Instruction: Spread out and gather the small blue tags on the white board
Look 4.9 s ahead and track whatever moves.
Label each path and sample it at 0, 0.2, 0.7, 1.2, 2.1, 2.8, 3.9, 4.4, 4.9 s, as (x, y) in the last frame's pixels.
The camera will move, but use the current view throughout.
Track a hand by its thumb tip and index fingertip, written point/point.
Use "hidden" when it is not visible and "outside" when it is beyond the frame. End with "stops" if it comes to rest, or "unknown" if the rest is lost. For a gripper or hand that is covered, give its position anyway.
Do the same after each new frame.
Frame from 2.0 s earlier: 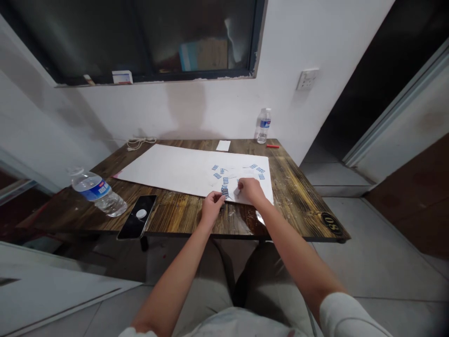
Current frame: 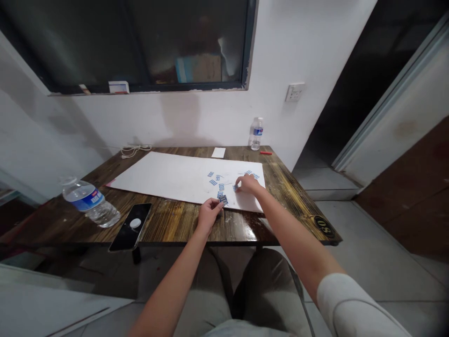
stack of small blue tags: (223, 199) (223, 200) (220, 199) (223, 199) (210, 195) (212, 196) (213, 196) (212, 196) (219, 199)
small blue tag: (236, 187) (235, 187) (234, 187) (226, 196) hidden hidden hidden hidden hidden
small blue tag: (221, 187) (221, 187) (221, 187) (221, 187) (221, 187) hidden (221, 189) (217, 196) hidden
left hand: (225, 203)/(219, 204) (226, 203)/(220, 205) (223, 201)/(217, 202) (225, 202)/(221, 203) (211, 195)/(208, 197) (212, 196)/(209, 196) (214, 196)/(211, 197) (213, 197)/(211, 196) (219, 197)/(219, 195)
right hand: (236, 191)/(236, 184) (236, 193)/(235, 186) (233, 190)/(232, 188) (222, 204)/(225, 196) (220, 199)/(221, 191) (216, 196)/(218, 195) (221, 190)/(220, 187) (218, 197)/(220, 197) (218, 196)/(219, 195)

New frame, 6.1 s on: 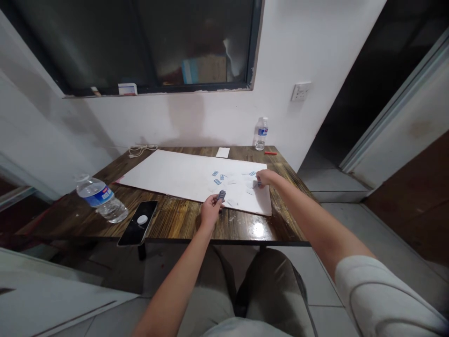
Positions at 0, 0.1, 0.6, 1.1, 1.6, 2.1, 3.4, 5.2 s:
small blue tag: (259, 183) (259, 182) (236, 195) (227, 195) hidden hidden hidden hidden
small blue tag: (259, 176) (259, 176) (259, 176) (259, 176) (259, 176) (259, 175) (226, 196) hidden
right hand: (262, 189)/(259, 184) (262, 189)/(259, 185) (234, 193)/(237, 192) (226, 200)/(224, 191) (235, 187)/(233, 190) (263, 176)/(257, 173) (225, 201)/(228, 199) unknown

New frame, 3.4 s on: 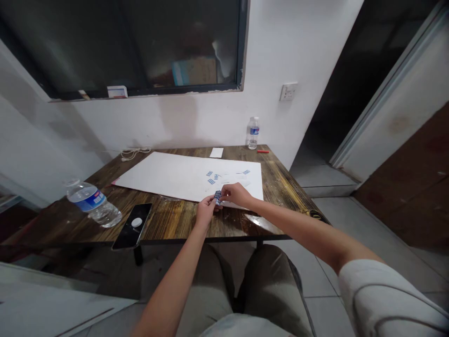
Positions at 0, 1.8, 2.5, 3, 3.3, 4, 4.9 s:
small blue tag: (246, 172) hidden (221, 195) hidden hidden hidden hidden

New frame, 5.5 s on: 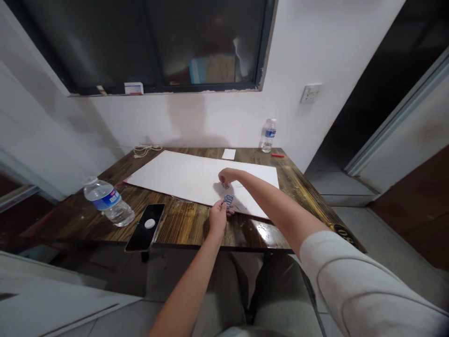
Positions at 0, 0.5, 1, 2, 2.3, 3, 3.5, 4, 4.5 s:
stack of small blue tags: (228, 200) (225, 198) (231, 200) (228, 199) (228, 199) (224, 199) (221, 197) stops
small blue tag: (224, 183) (237, 195) (236, 199) hidden hidden hidden hidden hidden hidden
small blue tag: (231, 179) (231, 179) (231, 179) (229, 179) (228, 178) (225, 178) (226, 198) hidden hidden
left hand: (227, 202)/(229, 200) (226, 200)/(228, 199) (231, 199)/(233, 201) (232, 201)/(231, 203) (231, 201)/(231, 202) (228, 199)/(227, 200) (224, 198)/(224, 197) (225, 199)/(225, 198) (220, 199)/(220, 201)
right hand: (226, 186)/(222, 183) (234, 191)/(235, 190) (231, 198)/(234, 199) (229, 185)/(228, 177) unknown

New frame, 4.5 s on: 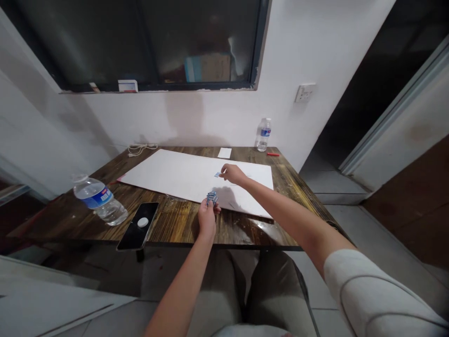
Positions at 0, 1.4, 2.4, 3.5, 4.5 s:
stack of small blue tags: (212, 197) (212, 198) (245, 217) (248, 221) (248, 219)
small blue tag: (217, 175) (216, 196) hidden hidden hidden
left hand: (214, 198)/(214, 200) (214, 197)/(216, 198) (243, 219)/(247, 213) (244, 223)/(248, 219) (247, 224)/(245, 222)
right hand: (219, 176)/(221, 174) (219, 194)/(217, 196) (252, 219)/(247, 216) (247, 226)/(245, 218) (250, 223)/(250, 222)

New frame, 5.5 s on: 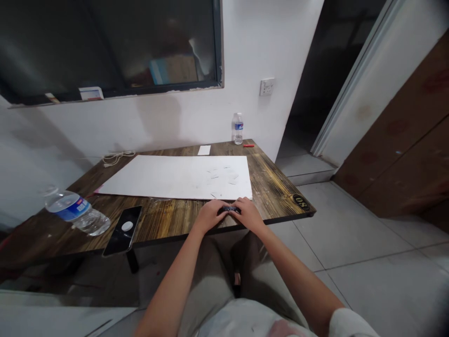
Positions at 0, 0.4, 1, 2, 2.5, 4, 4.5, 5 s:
stack of small blue tags: (229, 208) (230, 208) (228, 209) (204, 193) (218, 198) (217, 198) (212, 195) (211, 196)
left hand: (227, 212)/(230, 207) (227, 212)/(229, 209) (224, 211)/(225, 212) (207, 196)/(207, 198) (216, 203)/(218, 202) (217, 199)/(216, 200) (212, 196)/(211, 197) (212, 196)/(211, 197)
right hand: (230, 211)/(230, 210) (229, 211)/(230, 210) (231, 209)/(230, 210) (219, 197)/(216, 198) (221, 193)/(221, 196) (224, 191)/(222, 188) (232, 205)/(230, 193) (239, 200)/(234, 200)

